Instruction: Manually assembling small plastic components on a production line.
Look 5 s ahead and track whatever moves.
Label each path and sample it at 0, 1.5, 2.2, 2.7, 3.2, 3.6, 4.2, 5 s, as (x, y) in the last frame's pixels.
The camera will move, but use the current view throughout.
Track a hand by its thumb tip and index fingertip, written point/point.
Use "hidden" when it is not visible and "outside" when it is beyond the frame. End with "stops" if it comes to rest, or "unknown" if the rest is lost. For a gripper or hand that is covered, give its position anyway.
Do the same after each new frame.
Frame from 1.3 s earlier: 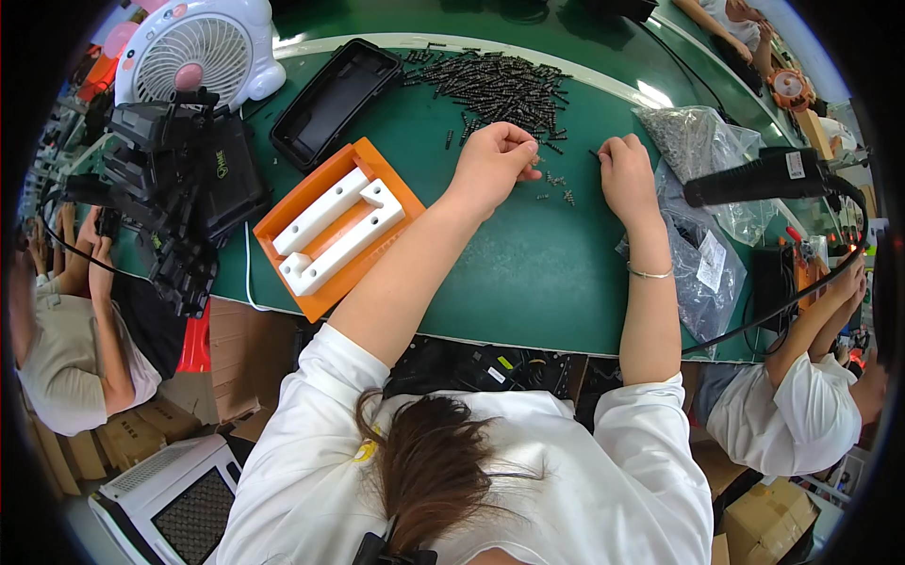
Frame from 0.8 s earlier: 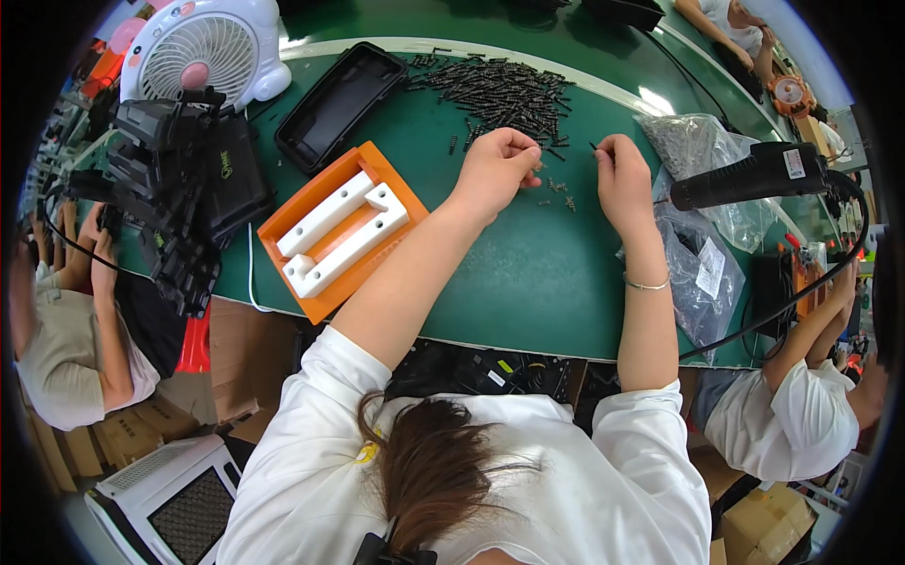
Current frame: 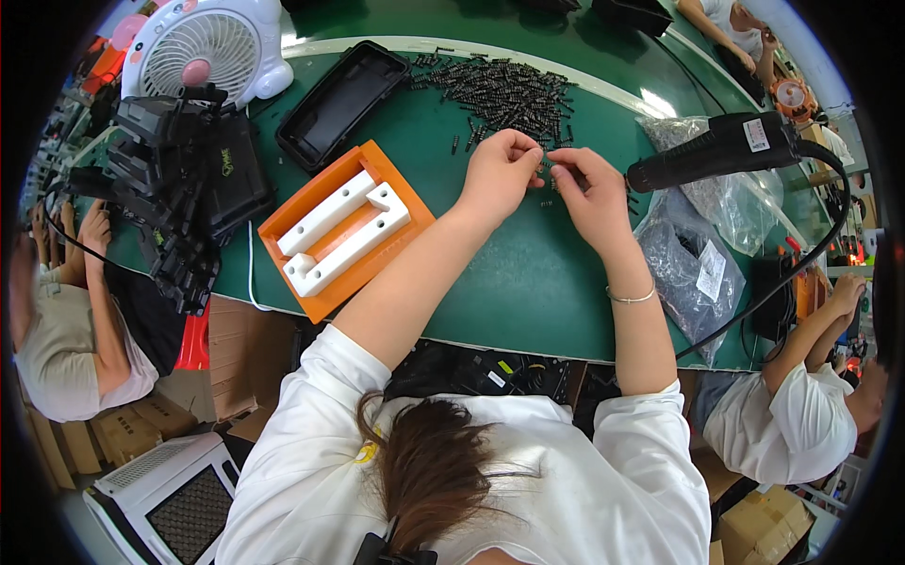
small black plastic pin: hidden hidden hidden (625, 169) (612, 148) (546, 168) (540, 169) (540, 162)
left hand: (540, 152)/(540, 153) (535, 175)/(538, 177) (542, 162)/(543, 167) (539, 148)/(539, 152) (543, 153)/(543, 157) (531, 146)/(531, 149) (529, 147)/(531, 150) (533, 159)/(533, 159)
right hand: (559, 171)/(555, 159) (596, 181)/(598, 168) (630, 191)/(631, 179) (630, 177)/(633, 168) (619, 154)/(615, 145) (561, 175)/(566, 164) (553, 180)/(556, 168) (539, 179)/(549, 178)

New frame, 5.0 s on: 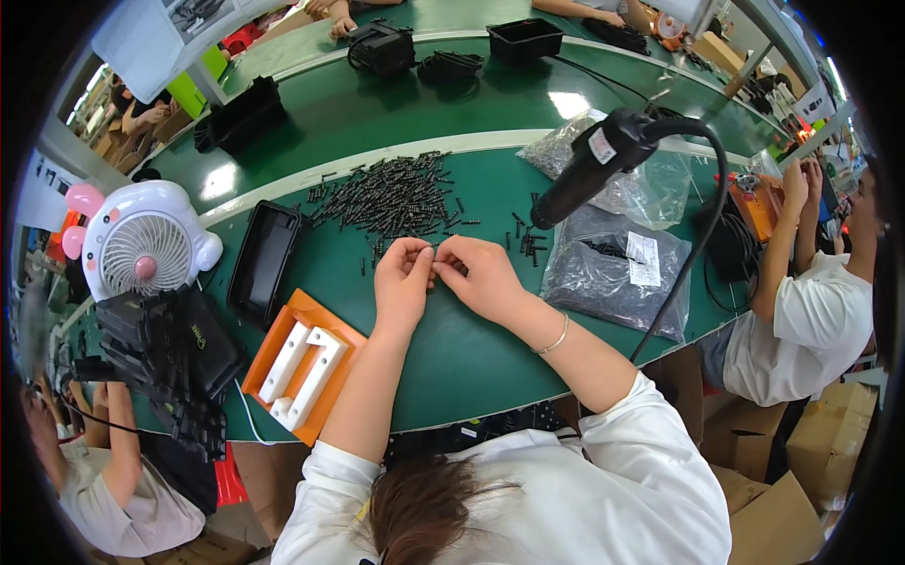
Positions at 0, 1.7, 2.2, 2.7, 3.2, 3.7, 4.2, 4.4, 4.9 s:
small black plastic pin: hidden hidden hidden hidden hidden (489, 212) (451, 241) (449, 248) (450, 249)
left hand: (429, 250)/(430, 248) (433, 261)/(432, 251) (448, 271)/(449, 266) (449, 269)/(446, 265) (458, 272)/(458, 266) (458, 263)/(452, 258) (448, 257)/(440, 255) stops
right hand: (438, 267)/(446, 261) (513, 216)/(510, 206) (534, 211)/(536, 208) (515, 225)/(517, 218) (482, 217)/(460, 202) (508, 212)/(501, 206) (467, 238)/(461, 237) (463, 243)/(458, 244) (461, 244)/(451, 240)

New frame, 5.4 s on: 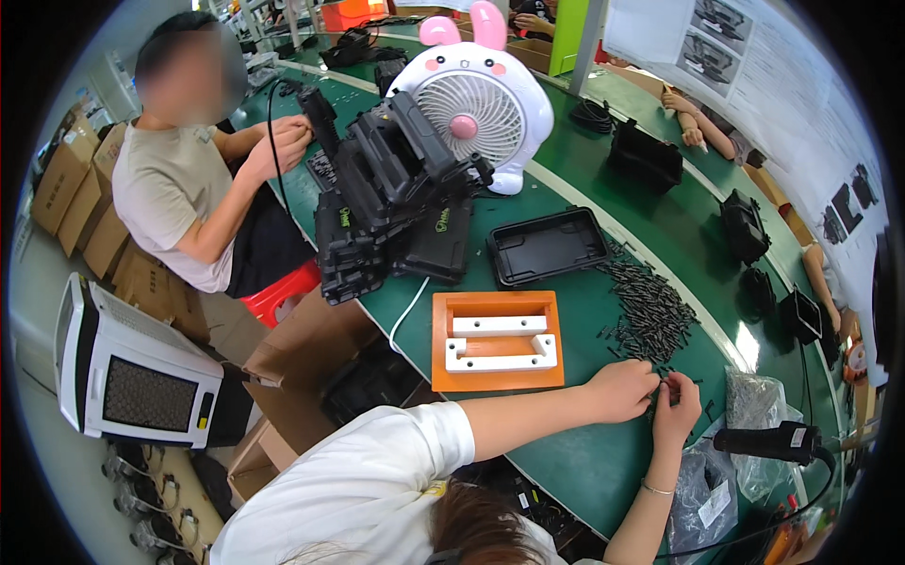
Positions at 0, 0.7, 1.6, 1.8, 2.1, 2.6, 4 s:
left hand: (644, 400)/(644, 390) (622, 399)/(628, 385) (651, 401)/(655, 391) (652, 403)/(656, 390) (653, 399)/(654, 388) (641, 368)/(648, 364) (655, 390)/(651, 385)
right hand: (667, 386)/(672, 377) (702, 403)/(706, 394) (666, 392)/(671, 387) (672, 388)/(676, 378) (665, 389)/(668, 382) (681, 387)/(687, 375) (672, 384)/(675, 384)

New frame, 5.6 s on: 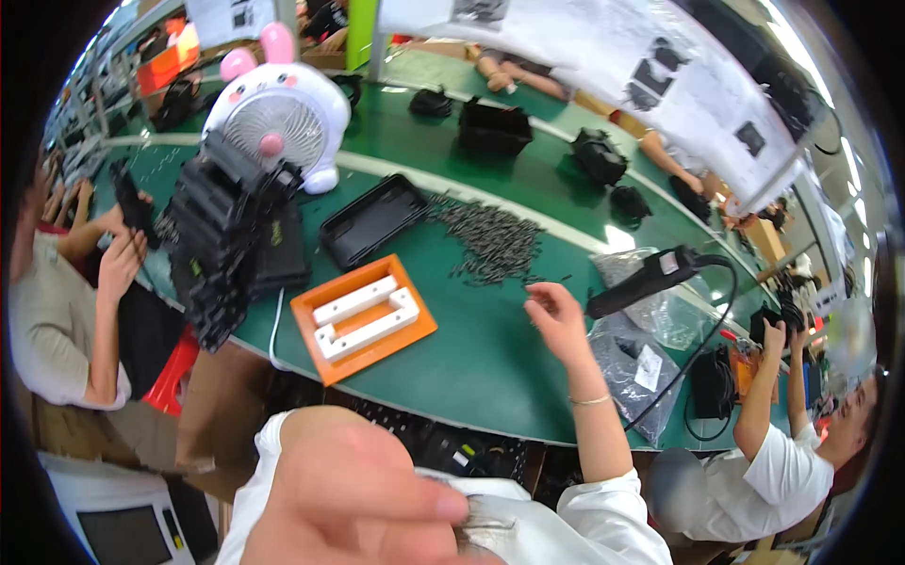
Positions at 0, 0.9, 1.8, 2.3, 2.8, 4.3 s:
orange and white assembly jig: (363, 318) (356, 295) stops
small black plastic pin: hidden hidden hidden (565, 287) (533, 284) (528, 280)
left hand: outside (365, 324)/(350, 281) (507, 324)/(509, 322) (522, 321)/(525, 312) (530, 296)/(525, 291) (523, 283)/(523, 278)
right hand: (528, 306)/(531, 292) (391, 354)/(393, 312) (568, 309)/(569, 291) (571, 290)/(571, 282) (540, 288)/(537, 287) (531, 285)/(526, 288)

